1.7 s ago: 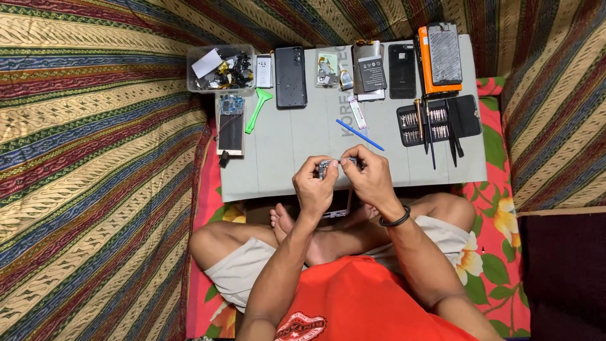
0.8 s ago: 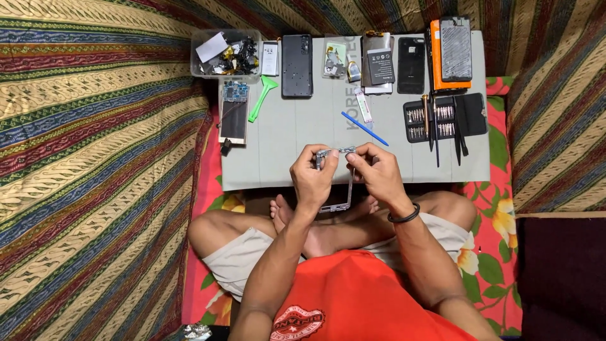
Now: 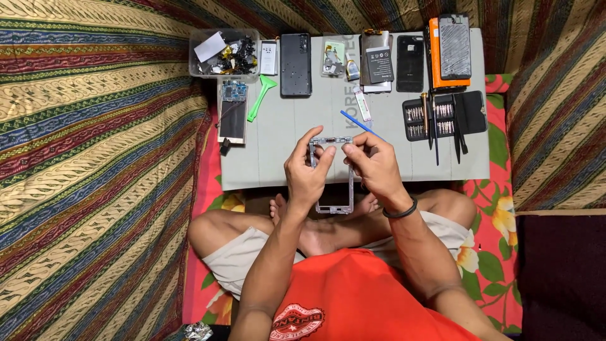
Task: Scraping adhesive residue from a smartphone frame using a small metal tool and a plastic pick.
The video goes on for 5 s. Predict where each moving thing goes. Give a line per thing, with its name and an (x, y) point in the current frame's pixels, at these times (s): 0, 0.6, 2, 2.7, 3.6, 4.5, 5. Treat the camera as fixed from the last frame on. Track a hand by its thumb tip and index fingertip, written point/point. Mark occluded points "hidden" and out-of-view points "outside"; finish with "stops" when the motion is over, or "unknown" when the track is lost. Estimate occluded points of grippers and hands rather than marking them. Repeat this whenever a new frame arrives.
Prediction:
silver smartphone frame: (333, 175) (334, 171) (362, 159) (358, 135) (357, 139) stops
dark gray phone back cover: (295, 65) (295, 65) (295, 65) (299, 62) (306, 85) (305, 104) (297, 63)
left hand: (333, 148)/(320, 129) (329, 145)/(325, 138) (339, 170)/(340, 164) (302, 97)/(303, 91) (307, 117)/(310, 120) (301, 134)/(308, 135) (294, 94)/(301, 96)
right hand: (348, 147)/(348, 152) (345, 152)/(347, 153) (390, 136)/(386, 138) (365, 144)/(360, 146) (362, 149)/(358, 150) stops

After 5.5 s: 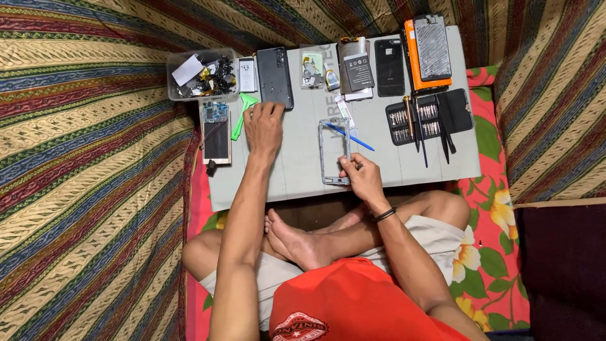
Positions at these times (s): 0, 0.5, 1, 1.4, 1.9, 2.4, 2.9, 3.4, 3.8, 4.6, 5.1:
left hand: (278, 107)/(283, 107) (294, 156)/(290, 141) (304, 161)/(295, 144) (307, 160)/(293, 146) (311, 152)/(302, 132) (317, 149)/(310, 132) (320, 152)/(314, 133) (319, 148)/(305, 127) (311, 147)/(297, 124) (307, 144)/(291, 126) (303, 148)/(293, 132)

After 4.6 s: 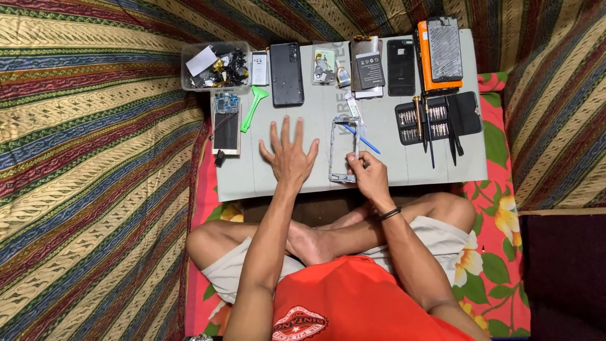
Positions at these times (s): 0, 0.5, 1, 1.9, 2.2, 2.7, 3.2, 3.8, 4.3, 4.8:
left hand: (316, 141)/(302, 122) (312, 144)/(303, 128) (310, 146)/(300, 126) (315, 135)/(302, 117) (314, 134)/(301, 117) (302, 132)/(290, 119) (303, 134)/(293, 118) (304, 134)/(290, 115) (300, 127)/(279, 113) (302, 128)/(284, 113)

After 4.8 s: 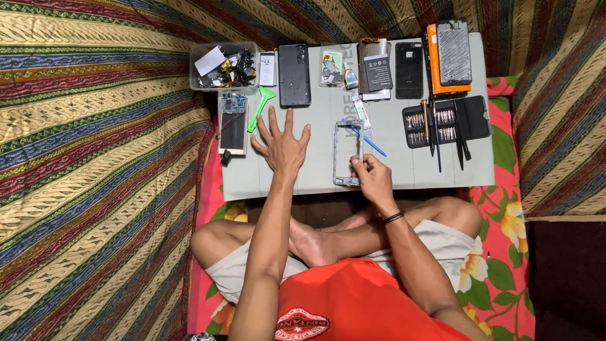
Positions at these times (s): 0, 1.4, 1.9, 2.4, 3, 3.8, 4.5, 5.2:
left hand: (308, 127)/(291, 112) (321, 125)/(322, 108) (336, 131)/(328, 114) (336, 131)/(329, 112) (305, 113)/(300, 112) (236, 66)/(220, 30) (313, 168)/(295, 148) (320, 177)/(306, 157)

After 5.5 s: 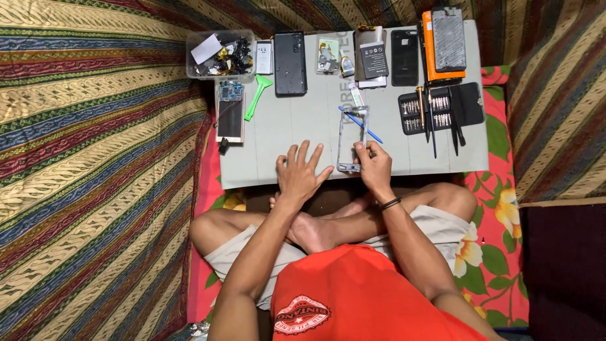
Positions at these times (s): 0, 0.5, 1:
silver smartphone frame: (353, 139) (379, 132) (379, 131)
left hand: (332, 167)/(321, 146) (341, 142)/(328, 122) (341, 142)/(332, 125)
right hand: (357, 146)/(354, 148) (386, 138)/(380, 138) (385, 136)/(380, 137)

